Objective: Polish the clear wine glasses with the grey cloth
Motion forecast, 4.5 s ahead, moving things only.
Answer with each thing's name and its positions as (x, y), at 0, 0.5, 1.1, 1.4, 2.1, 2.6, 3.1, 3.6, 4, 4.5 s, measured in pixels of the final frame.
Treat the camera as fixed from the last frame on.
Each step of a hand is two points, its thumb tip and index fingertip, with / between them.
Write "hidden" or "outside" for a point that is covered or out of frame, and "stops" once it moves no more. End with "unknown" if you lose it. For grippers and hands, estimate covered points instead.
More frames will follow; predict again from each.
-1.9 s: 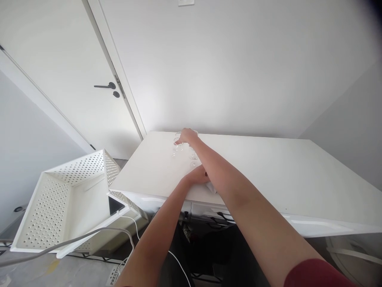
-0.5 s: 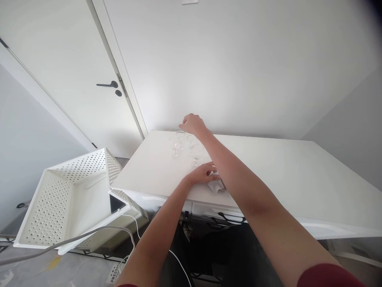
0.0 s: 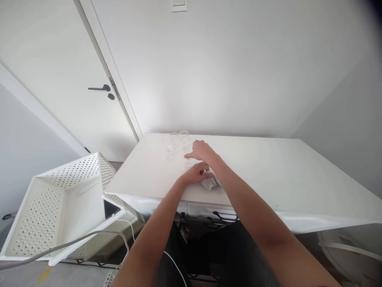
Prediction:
grey cloth: (209, 183) (207, 176) (204, 167) (222, 154) (221, 157) (218, 156) (218, 154) (215, 159) stops
clear wine glass: (189, 155) (180, 154) (179, 154) (179, 154) (179, 154) (177, 155) (206, 159) (210, 159) stops
left hand: (212, 175)/(209, 174) (205, 163)/(205, 164) (200, 156)/(201, 165) (205, 161)/(200, 169) (180, 162)/(169, 161) (181, 158)/(173, 155) (209, 163)/(204, 156) (207, 162)/(205, 155) (199, 155)/(196, 158) (193, 154)/(194, 158)
right hand: (185, 158)/(192, 153) (181, 152)/(187, 150) (210, 162)/(207, 164) (228, 147)/(226, 150) (225, 153)/(225, 149) (223, 154)/(222, 149) (222, 153)/(221, 152) (211, 164)/(212, 146) (214, 161)/(216, 145) (215, 164)/(212, 149)

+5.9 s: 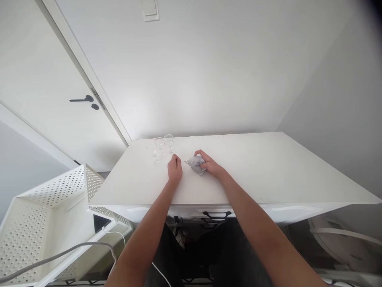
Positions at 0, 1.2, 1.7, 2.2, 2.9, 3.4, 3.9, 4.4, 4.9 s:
right hand: (202, 168)/(196, 157) (201, 165)/(195, 147) (201, 166)/(194, 149) (202, 165)/(195, 152) (203, 164)/(197, 145) (204, 163)/(198, 147) (203, 165)/(196, 153) (201, 167)/(194, 155) (203, 167)/(193, 154)

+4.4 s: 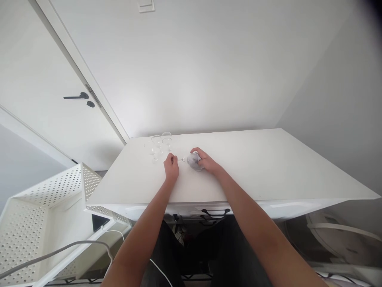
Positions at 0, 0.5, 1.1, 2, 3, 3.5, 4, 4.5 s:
grey cloth: (195, 161) (195, 161) (212, 148) (200, 156) (198, 158) (195, 154) (198, 153) (193, 158)
clear wine glass: (187, 160) (188, 161) (194, 155) stops
left hand: (175, 157)/(173, 163) (176, 157)/(174, 163) (188, 160)/(186, 165) (190, 161)/(188, 168) (190, 164)/(187, 168) (190, 163)/(187, 167) stops
right hand: (200, 164)/(192, 153) (201, 165)/(192, 152) (209, 150)/(214, 141) (202, 153)/(197, 144) (198, 152)/(197, 148) (196, 159)/(195, 150) (198, 155)/(198, 145) (198, 155)/(194, 147)

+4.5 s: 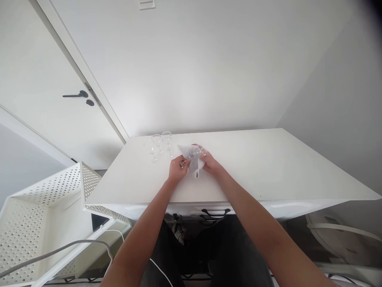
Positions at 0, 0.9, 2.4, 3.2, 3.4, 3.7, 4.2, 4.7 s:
grey cloth: (193, 158) (197, 156) (198, 170) (197, 169) (194, 168) (210, 148) (187, 159) (187, 162)
clear wine glass: (195, 155) (191, 149) (190, 156) (185, 157) (185, 156) (186, 155) (177, 155) (178, 156)
left hand: (191, 160)/(186, 166) (186, 155)/(184, 163) (190, 160)/(190, 150) (185, 156)/(188, 151) (185, 156)/(188, 151) (183, 155)/(185, 151) (171, 151)/(176, 148) (170, 150)/(177, 149)
right hand: (199, 154)/(194, 146) (208, 157)/(198, 139) (189, 167)/(188, 163) (192, 162)/(190, 162) (191, 161)/(189, 161) (214, 142)/(211, 143) (199, 151)/(189, 159) (191, 166)/(188, 161)

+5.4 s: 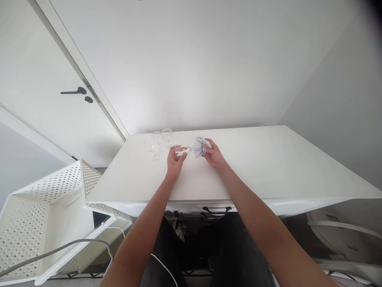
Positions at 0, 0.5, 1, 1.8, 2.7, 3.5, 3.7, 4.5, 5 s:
grey cloth: (200, 147) (202, 146) (200, 151) (202, 148) (203, 148) (205, 151) (202, 158) (191, 163) (213, 155)
clear wine glass: (186, 150) (187, 151) (192, 159) (192, 158) (192, 158) (189, 154) (184, 153) (184, 149) (226, 136)
left hand: (186, 152)/(182, 147) (191, 156)/(183, 147) (197, 164)/(194, 153) (197, 164)/(195, 154) (197, 164)/(194, 153) (193, 159)/(187, 148) (190, 155)/(180, 146) (188, 153)/(180, 149) (181, 151)/(181, 153)
right hand: (204, 144)/(204, 142) (201, 145)/(205, 140) (198, 149)/(198, 148) (199, 147)/(201, 147) (200, 146)/(202, 147) (201, 145)/(205, 149) (197, 150)/(198, 150) (191, 164)/(185, 163) (215, 152)/(218, 147)

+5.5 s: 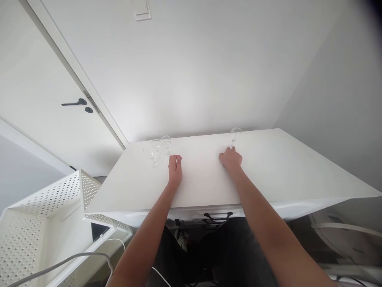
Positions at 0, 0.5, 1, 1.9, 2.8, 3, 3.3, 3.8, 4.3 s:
grey cloth: (219, 155) (226, 150) (215, 158) (207, 157) (208, 161) (217, 147) (201, 158) (193, 162) (196, 161)
clear wine glass: (165, 151) (165, 151) (165, 151) (187, 159) (188, 159) (188, 160) (189, 158) (189, 163) (190, 162)
left hand: (179, 158)/(182, 161) (176, 159)/(178, 164) (174, 157)/(165, 153) (189, 163)/(185, 152) (191, 163)/(184, 154) (190, 162)/(183, 154) (190, 161)/(183, 154) (196, 168)/(190, 158) (194, 165)/(190, 156)
right hand: (225, 153)/(229, 149) (224, 152)/(224, 150) (214, 159)/(213, 161) (209, 157)/(214, 158) (211, 153)/(213, 148) (221, 144)/(221, 143) (205, 156)/(203, 155) (194, 170)/(190, 153) (197, 169)/(194, 147)

